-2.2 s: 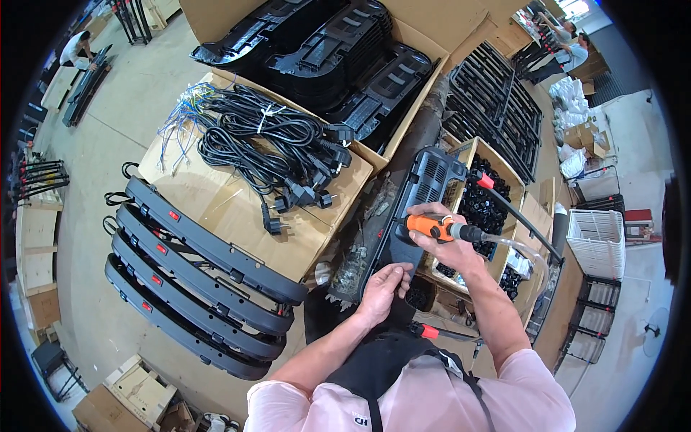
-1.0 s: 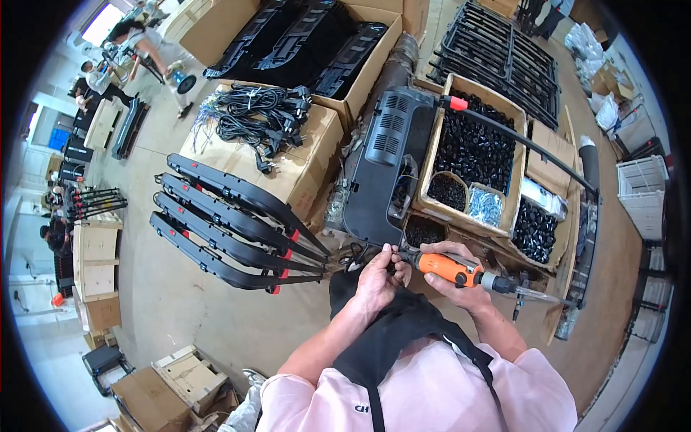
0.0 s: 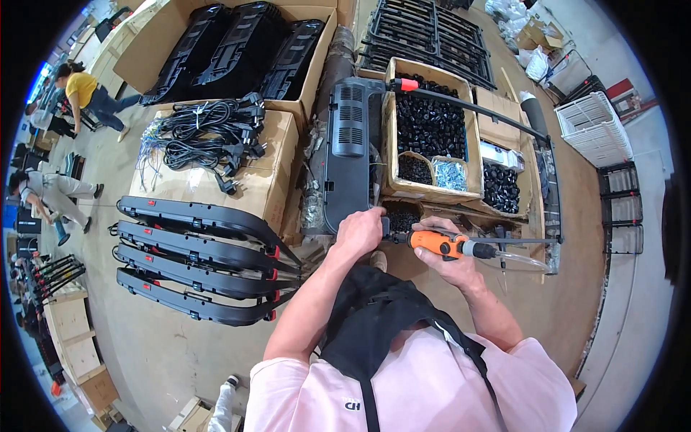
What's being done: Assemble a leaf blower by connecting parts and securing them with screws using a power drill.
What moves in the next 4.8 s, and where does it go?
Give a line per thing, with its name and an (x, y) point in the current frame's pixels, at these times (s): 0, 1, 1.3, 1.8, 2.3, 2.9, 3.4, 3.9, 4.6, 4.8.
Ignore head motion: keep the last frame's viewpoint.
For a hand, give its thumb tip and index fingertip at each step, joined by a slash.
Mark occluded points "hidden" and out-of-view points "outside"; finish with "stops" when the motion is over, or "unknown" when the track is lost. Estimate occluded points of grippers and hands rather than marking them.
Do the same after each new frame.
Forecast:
orange pneumatic screwdriver: (441, 244) (415, 246) (426, 245) (417, 254) (398, 242) (384, 239) (397, 235) (406, 222) (395, 217) (386, 211)
handful of small black screws: hidden hidden hidden (365, 263) (370, 263) hidden hidden (353, 247) (355, 237) (358, 232)
left hand: (378, 217)/(381, 211) (360, 238)/(371, 243) (364, 248)/(373, 247) (357, 241)/(367, 243) (360, 245)/(374, 245) (354, 249)/(368, 249) (359, 247)/(366, 243) (343, 226)/(355, 227) (342, 217)/(353, 216) (343, 215)/(357, 216)
right hand: (419, 253)/(424, 224) (399, 256)/(396, 235) (404, 255)/(401, 227) (397, 268)/(395, 238) (382, 254)/(377, 225) (371, 251)/(362, 230) (375, 248)/(372, 219) (382, 236)/(384, 201) (374, 232)/(373, 200) (366, 226)/(364, 194)

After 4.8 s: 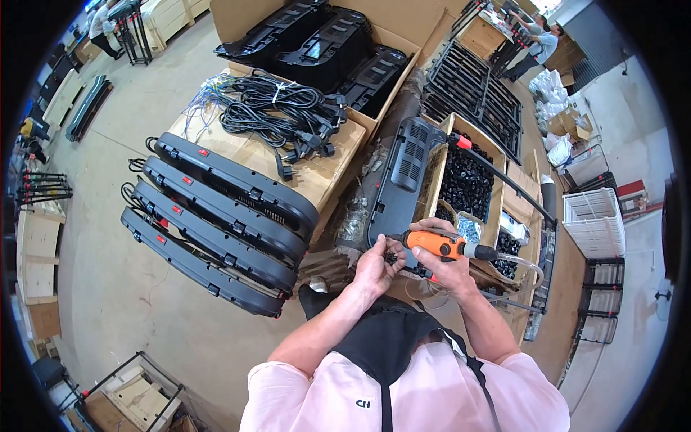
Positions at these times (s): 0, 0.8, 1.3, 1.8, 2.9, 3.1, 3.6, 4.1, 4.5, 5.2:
orange pneumatic screwdriver: (437, 245) (405, 222) (404, 216) (432, 224) (496, 133) (486, 126) (474, 126) (470, 126) (470, 123) (484, 116)
handful of small black screws: (390, 257) hidden hidden (373, 255) (452, 204) (450, 200) (447, 188) (444, 177) (439, 166) (436, 147)
left hand: (381, 237)/(394, 242) (378, 257)/(390, 260) (369, 259)/(381, 261) (369, 232)/(379, 234) (448, 189)/(458, 193) (446, 186)/(456, 191) (446, 173)/(452, 178) (444, 163)/(449, 166) (436, 148)/(441, 153) (427, 133)/(434, 134)
right hand: (416, 252)/(422, 225) (387, 231)/(388, 212) (387, 227)/(388, 209) (410, 233)/(411, 205) (483, 133)/(484, 121) (474, 127)/(475, 115) (463, 130)/(462, 121) (459, 132)/(458, 122) (460, 129)/(460, 117) (472, 119)/(468, 106)

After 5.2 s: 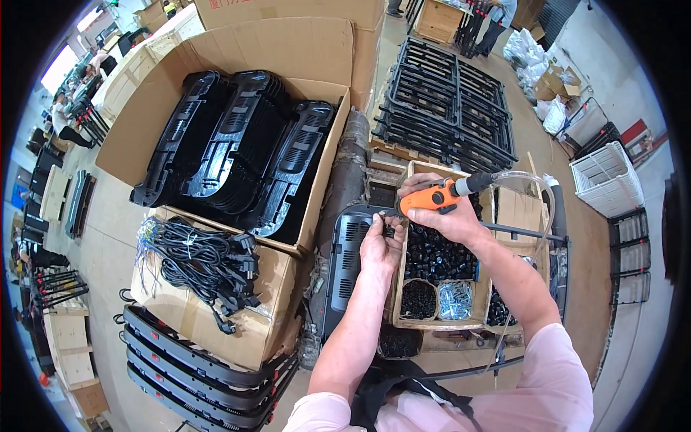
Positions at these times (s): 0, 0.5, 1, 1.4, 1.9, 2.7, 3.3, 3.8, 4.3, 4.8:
orange pneumatic screwdriver: (434, 197) (416, 184) (397, 182) (394, 182) (405, 193) (391, 216) (360, 209) (358, 211) (410, 241) (530, 311)
handful of small black screws: (389, 231) (394, 229) (404, 254) (397, 258) (372, 245) (364, 243) (390, 279) (386, 313) hidden hidden
left hand: (374, 215)/(384, 214) (379, 215)/(391, 213) (397, 237)/(409, 235) (389, 240)/(401, 238) (358, 227)/(369, 229) (346, 228)/(356, 226) (381, 263)/(392, 262) (381, 301)/(391, 297) (378, 326)/(388, 325) (408, 333)/(408, 337)
right hand: (413, 214)/(409, 185) (396, 199)/(396, 172) (383, 199)/(380, 178) (380, 202)/(376, 186) (383, 212)/(381, 182) (369, 236)/(367, 200) (345, 229)/(342, 207) (343, 228)/(342, 211) (381, 258)/(388, 221) (510, 315)/(520, 285)

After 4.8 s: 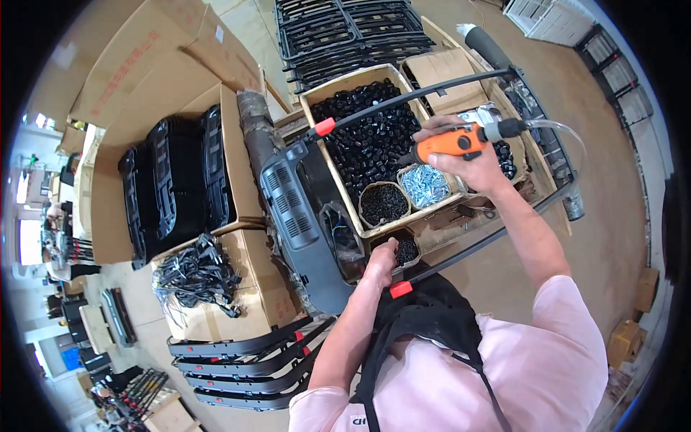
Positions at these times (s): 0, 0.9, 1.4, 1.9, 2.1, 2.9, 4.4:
orange pneumatic screwdriver: (455, 143) (492, 139) (402, 138) stops
small black plastic fitting: hidden hidden (365, 196) (383, 229) (383, 229) (389, 226) (347, 254)
silver screw: hidden hidden hidden hidden hidden (394, 213) (346, 252)
left hand: (393, 239)/(400, 243) (368, 177)/(357, 175) (356, 188)/(365, 185) (375, 223)/(382, 221) (378, 226)/(385, 222) (393, 227)/(392, 219) (344, 256)/(358, 253)
right hand: (433, 160)/(427, 125) (471, 161)/(464, 142) (401, 157)/(402, 154) (424, 190)/(419, 187) (426, 189)/(423, 187) (393, 207)/(392, 203) (353, 259)/(344, 247)

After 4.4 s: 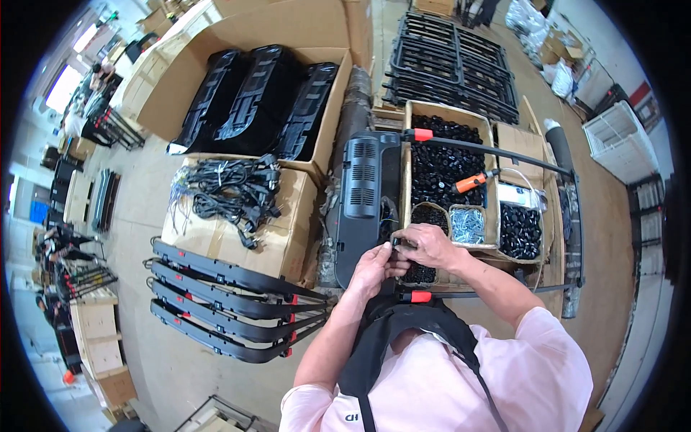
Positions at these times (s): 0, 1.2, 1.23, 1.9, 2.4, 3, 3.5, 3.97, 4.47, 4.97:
small black plastic fitting: (394, 244) (369, 254) (370, 254) (376, 238) hidden hidden hidden hidden hidden hidden
silver screw: (396, 241) (369, 242) (369, 242) hidden hidden hidden hidden hidden hidden hidden
left hand: (389, 246)/(400, 250) (368, 260)/(372, 251) (369, 259)/(373, 250) (371, 235)/(385, 238) (368, 242)/(384, 242) (373, 247)/(387, 246) (409, 235)/(417, 239) (421, 207)/(421, 212) (413, 206)/(426, 215) (428, 212)/(437, 213)
right hand: (399, 250)/(397, 236) (369, 235)/(366, 234) (370, 236)/(367, 234) (381, 241)/(375, 230) (354, 167)/(351, 157) (366, 167)/(365, 158) (432, 231)/(431, 221) (427, 227)/(427, 228) (431, 225)/(427, 220) (466, 192)/(470, 190)

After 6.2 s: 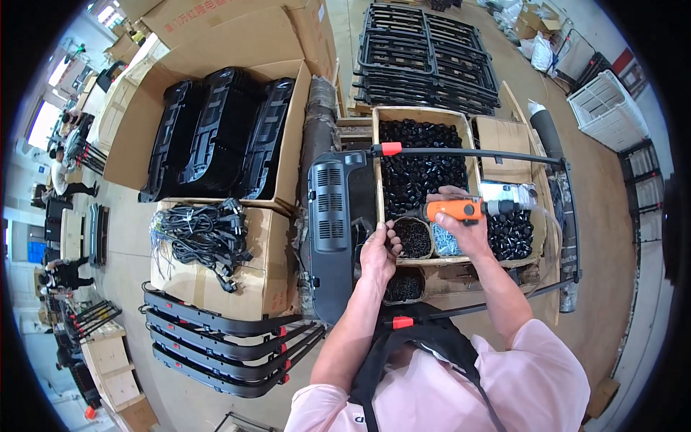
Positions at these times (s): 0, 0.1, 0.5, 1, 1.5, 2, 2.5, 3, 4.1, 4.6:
orange pneumatic screwdriver: (456, 212) (449, 216) (425, 221) (401, 217) (335, 169) (323, 169) (309, 163) (331, 183) (323, 182) (312, 182)
handful of small black screws: (389, 242) (386, 240) (375, 238) (370, 233) (366, 250) (349, 251) (348, 245) (341, 227) (360, 260) (361, 270)
left hand: (380, 223)/(392, 224) (374, 219)/(386, 221) (363, 216)/(376, 219) (351, 218)/(370, 215) (357, 234)/(366, 225) (340, 233)/(350, 227) (336, 226)/(348, 223) (323, 213)/(332, 209) (351, 240)/(363, 238) (351, 253)/(362, 245)
right hand: (437, 216)/(442, 191) (430, 223)/(435, 195) (409, 226)/(416, 197) (386, 222)/(392, 191) (327, 180)/(330, 155) (317, 178)/(319, 155) (309, 179)/(308, 163) (324, 196)/(326, 165) (319, 195)/(319, 170) (311, 195)/(310, 181)

